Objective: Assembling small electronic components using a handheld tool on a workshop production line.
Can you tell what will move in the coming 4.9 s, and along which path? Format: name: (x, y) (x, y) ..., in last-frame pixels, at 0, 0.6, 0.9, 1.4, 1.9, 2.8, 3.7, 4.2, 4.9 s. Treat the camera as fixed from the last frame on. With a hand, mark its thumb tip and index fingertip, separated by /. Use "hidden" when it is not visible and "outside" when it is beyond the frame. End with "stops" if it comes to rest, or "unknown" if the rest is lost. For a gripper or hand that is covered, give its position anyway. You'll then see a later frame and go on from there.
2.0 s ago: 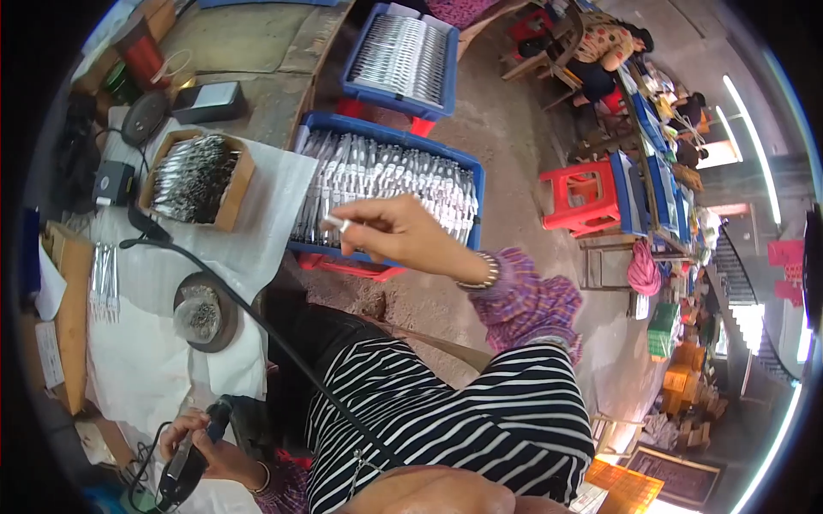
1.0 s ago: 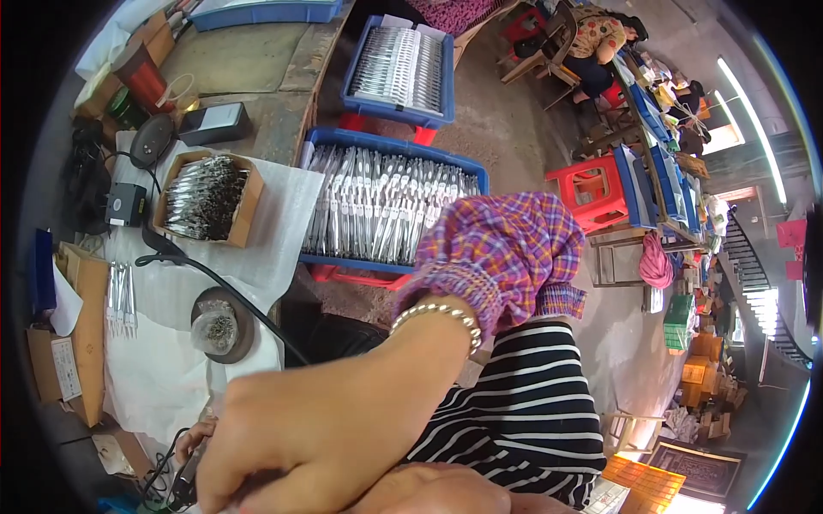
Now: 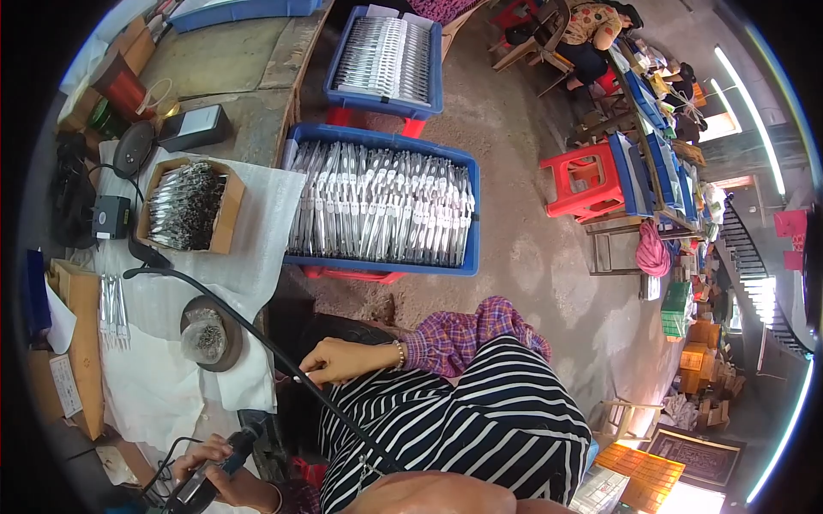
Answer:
black corded electric screwdriver: (210, 478) (280, 436) (302, 399) (260, 430) (266, 438) (254, 440) (256, 441) (248, 436) (247, 438)
slim white and metal component: (301, 378) (322, 353) (327, 348) (322, 353) (320, 364) (303, 378) (287, 378) (277, 396) (273, 395)
left hand: (210, 467)/(191, 460) (309, 420)/(284, 408) (327, 381)/(309, 374) (293, 410)/(269, 399) (299, 416)/(274, 408) (285, 422)/(261, 415) (285, 425)/(261, 420) (276, 422)/(258, 416) (276, 425)/(257, 417)
right hand: (310, 381)/(301, 381) (326, 359)/(318, 361) (331, 354)/(323, 354) (326, 357)/(319, 358) (325, 368)/(318, 366) (312, 382)/(308, 382) (293, 387)/(283, 385) (280, 400)/(280, 403) (278, 400)/(273, 401)

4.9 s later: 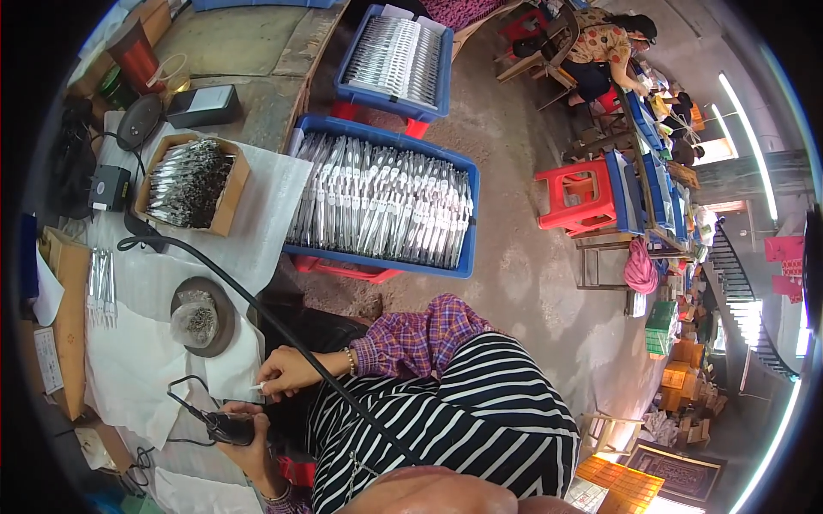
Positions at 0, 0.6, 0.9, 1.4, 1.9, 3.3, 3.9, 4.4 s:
black corded electric screwdriver: (231, 428) (233, 426) (234, 424) (234, 423) (234, 423) (242, 423) (240, 416) (242, 415)
left hand: (262, 416)/(242, 407) (264, 414)/(242, 403) (264, 415)/(243, 403) (266, 412)/(244, 402) (265, 411)/(243, 400) (274, 412)/(253, 403) (274, 411)/(251, 397) (277, 412)/(253, 393)
right hand: (264, 391)/(260, 392) (268, 391)/(267, 393) (270, 392)/(267, 393) (270, 392)/(268, 393) (270, 392)/(268, 394) (274, 391)/(277, 395) (274, 387)/(275, 389) (268, 382)/(276, 386)

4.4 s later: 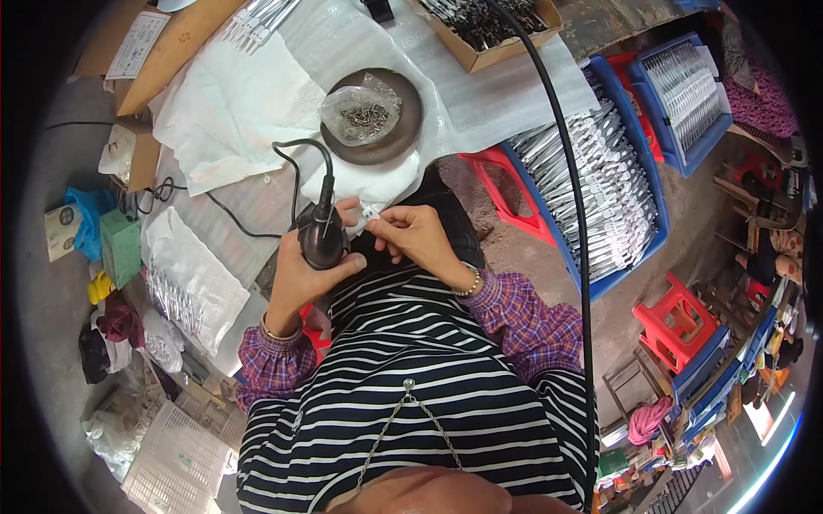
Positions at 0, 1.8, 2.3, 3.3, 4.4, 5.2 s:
black corded electric screwdriver: (321, 236) (264, 257) (262, 247) (246, 260) (282, 310) (313, 323)
slim white and metal component: (370, 215) (359, 213) (358, 213) (351, 213) (371, 220) (367, 223)
left hand: (361, 264)/(353, 225) (295, 246)/(269, 216) (303, 241)/(271, 197) (293, 239)/(253, 204) (353, 307)/(311, 278) (387, 301)/(348, 289)
right hand: (371, 224)/(371, 232) (366, 222)/(361, 231) (366, 222)/(361, 231) (357, 222)/(355, 233) (373, 228)/(375, 244) (371, 232)/(374, 251)

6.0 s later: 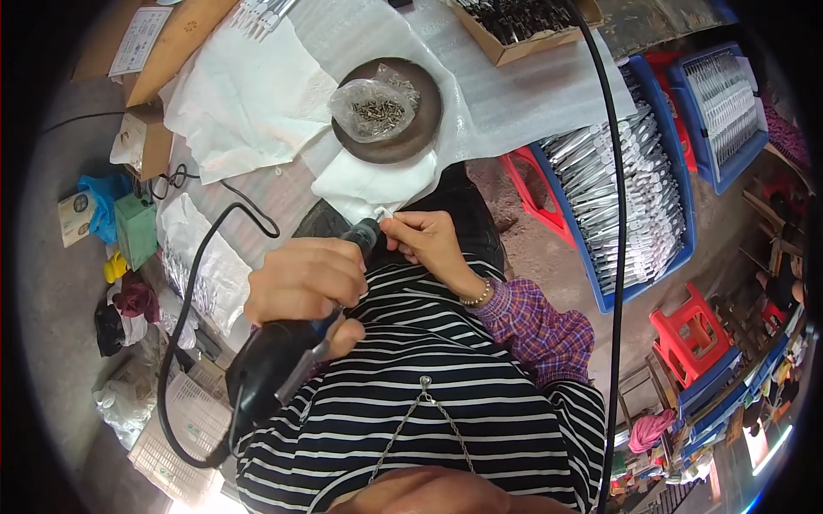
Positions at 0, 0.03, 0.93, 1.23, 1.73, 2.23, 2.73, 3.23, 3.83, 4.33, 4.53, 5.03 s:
black corded electric screwdriver: (289, 337) (293, 337) (309, 329) (307, 306) (253, 244) (270, 232) (283, 217) (269, 227) (272, 235) (275, 238) stops
slim white and metal component: (383, 215) (385, 214) (379, 218) (391, 209) (351, 226) (333, 242) (338, 257) (353, 242) (356, 238) (361, 235) stops
left hand: (364, 328)/(326, 304) (368, 328)/(332, 306) (394, 314)/(355, 286) (378, 296)/(339, 269) (280, 241)/(268, 216) (310, 233)/(295, 204) (316, 239)/(319, 202) (302, 218)/(290, 191) (305, 235)/(298, 205) (308, 237)/(300, 206) (311, 241)/(304, 209) (315, 237)/(303, 204)
right hand: (385, 222)/(389, 244) (385, 222)/(389, 245) (381, 226)/(388, 250) (393, 217)/(388, 230) (359, 248)/(353, 242) (341, 261)/(327, 254) (346, 277)/(342, 282) (359, 265)/(351, 269) (363, 259)/(341, 241) (364, 254)/(346, 241) stops

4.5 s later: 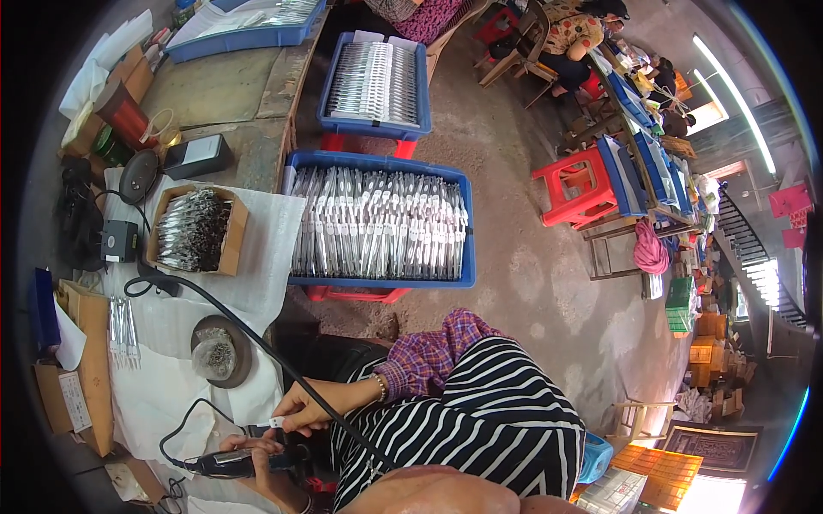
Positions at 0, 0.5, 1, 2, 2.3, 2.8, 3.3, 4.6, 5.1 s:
black corded electric screwdriver: (239, 461) (242, 461) (241, 460) (237, 462) (241, 467) (255, 465) (266, 472) (274, 478) (275, 481)
slim white and metal component: (275, 421) (276, 421) (275, 419) (277, 420) (280, 418) (299, 286) (185, 260) (136, 348) (134, 347)
left hand: (257, 448)/(238, 436) (257, 444)/(236, 434) (261, 443)/(240, 433) (261, 446)/(242, 435) (264, 450)/(245, 438) (277, 454)/(257, 447) (286, 459)/(269, 454) (293, 466)/(278, 461) (293, 469)/(277, 463)
right hand: (284, 429)/(275, 432) (284, 428)/(277, 432) (284, 426)/(277, 429) (284, 427)/(278, 429) (288, 423)/(280, 425) (300, 300)/(295, 299) (201, 250)/(182, 239) (139, 337)/(134, 340) (137, 337)/(131, 339)

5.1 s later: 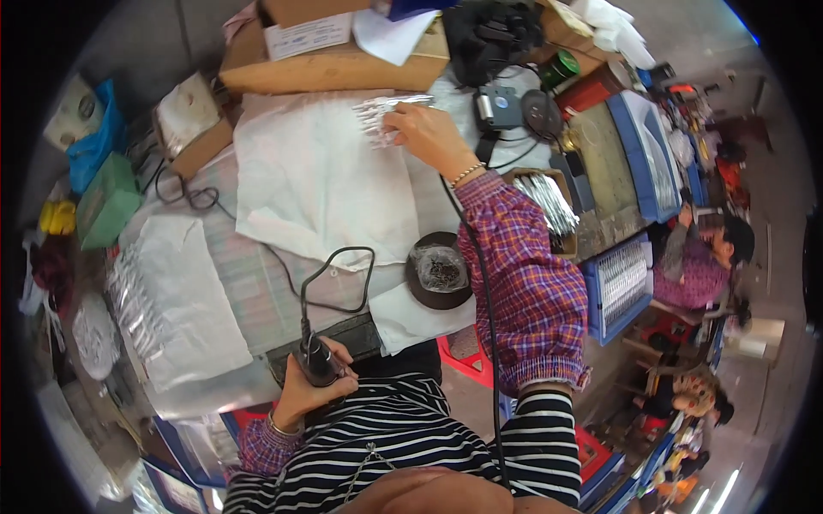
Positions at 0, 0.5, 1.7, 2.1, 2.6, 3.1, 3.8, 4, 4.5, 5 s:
black corded electric screwdriver: (318, 362) (291, 339) (263, 397) (265, 424) (257, 427) (248, 451) (322, 383) (352, 358) (376, 354) (392, 371)
slim white and metal component: (388, 136) (455, 161) hidden hidden hidden hidden hidden hidden hidden hidden
slim white and metal component: hidden hidden hidden (158, 358) (158, 358) (207, 386) (408, 351) (400, 338) (408, 342) (410, 341)
left hand: (357, 384)/(344, 359) (342, 352)/(337, 328) (300, 410)/(281, 381) (305, 435)/(284, 415) (293, 439)/(274, 425) (287, 458)/(266, 439) (361, 405)/(341, 373) (389, 383)/(375, 357) (396, 380)/(393, 342) (391, 390)/(397, 339)
right hand: (397, 137)/(392, 129) (504, 155)/(503, 146) (324, 356)/(304, 349) (237, 339)/(220, 339) (177, 341)/(173, 336) (217, 376)/(209, 362) (403, 360)/(394, 342) (400, 350)/(389, 343) (408, 354)/(398, 351) (411, 354)/(402, 351)

